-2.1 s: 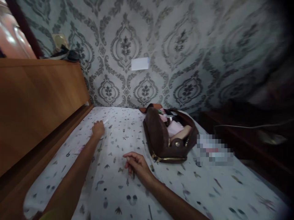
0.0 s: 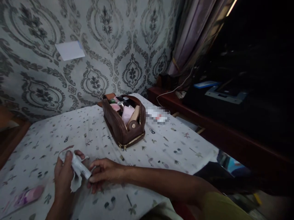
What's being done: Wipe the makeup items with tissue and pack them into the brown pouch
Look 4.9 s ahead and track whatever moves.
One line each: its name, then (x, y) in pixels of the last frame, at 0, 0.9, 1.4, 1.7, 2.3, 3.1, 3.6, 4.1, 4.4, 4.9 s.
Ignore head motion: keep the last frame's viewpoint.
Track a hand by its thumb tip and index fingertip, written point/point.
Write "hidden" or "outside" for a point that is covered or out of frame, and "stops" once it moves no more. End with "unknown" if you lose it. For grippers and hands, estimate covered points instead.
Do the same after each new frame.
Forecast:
white tissue: (75, 176) (80, 173) (82, 174) (83, 174) (77, 177) (83, 163) (74, 178) (74, 164) (66, 177) (85, 181)
slim white tube with black cap: (81, 167) (82, 165) (76, 161) (80, 154) (76, 162) (86, 151) (80, 155) (78, 164) (75, 168) (76, 159)
right hand: (89, 183)/(87, 176) (92, 174)/(89, 174) (85, 171)/(89, 167) (88, 164)/(91, 160) (85, 171)/(88, 166) (93, 150)/(95, 147) (96, 145)/(96, 145) (91, 151)/(94, 154) (86, 171)/(88, 164) (91, 172)/(95, 173)

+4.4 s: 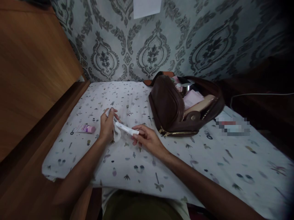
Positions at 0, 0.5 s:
white tissue: (116, 131) (129, 142)
slim white tube with black cap: (126, 128) (128, 122)
left hand: (114, 107)/(117, 112) (131, 117)/(130, 119)
right hand: (132, 135)/(132, 130) (133, 138)/(136, 140)

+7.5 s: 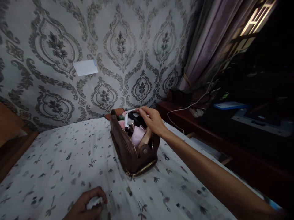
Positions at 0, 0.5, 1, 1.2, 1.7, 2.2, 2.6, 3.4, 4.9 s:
white tissue: hidden (94, 201) (90, 208) (90, 214) (95, 217) outside outside outside outside
pink and purple cartoon cream tube: hidden hidden outside outside outside outside outside (83, 204) outside
right hand: (139, 110)/(134, 113) (155, 118)/(146, 117) (159, 122)/(150, 119) (162, 125)/(154, 122) (128, 214)/(131, 211) (120, 216)/(123, 217) (116, 209)/(127, 219) outside/(87, 202) outside

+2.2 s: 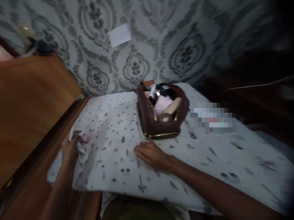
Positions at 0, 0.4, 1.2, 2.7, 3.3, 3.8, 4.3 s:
white tissue: (79, 147) (71, 140) (107, 142) (111, 150) (124, 143) (122, 142) (121, 147)
pink and purple cartoon cream tube: (84, 139) (80, 140) (112, 136) (125, 152) (131, 144) (126, 137) (128, 134)
left hand: (80, 133)/(80, 132) (73, 141)/(74, 135) (106, 122)/(110, 124) (117, 124)/(120, 138) (123, 130)/(125, 127) (121, 129)/(125, 130) (123, 130)/(128, 137)
right hand: (134, 152)/(137, 155) (132, 146)/(139, 156) (112, 151)/(115, 136) (117, 150)/(121, 149) (125, 135)/(124, 135) (123, 141)/(123, 128) (123, 139)/(128, 125)

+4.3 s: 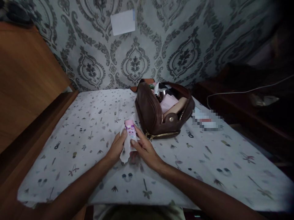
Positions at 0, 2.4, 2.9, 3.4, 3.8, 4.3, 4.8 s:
white tissue: (125, 149) hidden hidden (125, 127) (134, 113) (136, 96) (139, 92)
pink and purple cartoon cream tube: (131, 133) hidden hidden (169, 129) (212, 118) (192, 69) (155, 78)

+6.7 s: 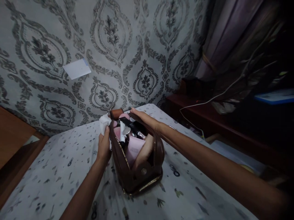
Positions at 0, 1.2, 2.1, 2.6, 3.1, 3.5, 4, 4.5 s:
pink and purple cartoon cream tube: (115, 123) (115, 123) (117, 124) (119, 120) (121, 115) (138, 146) (141, 154) (159, 123)

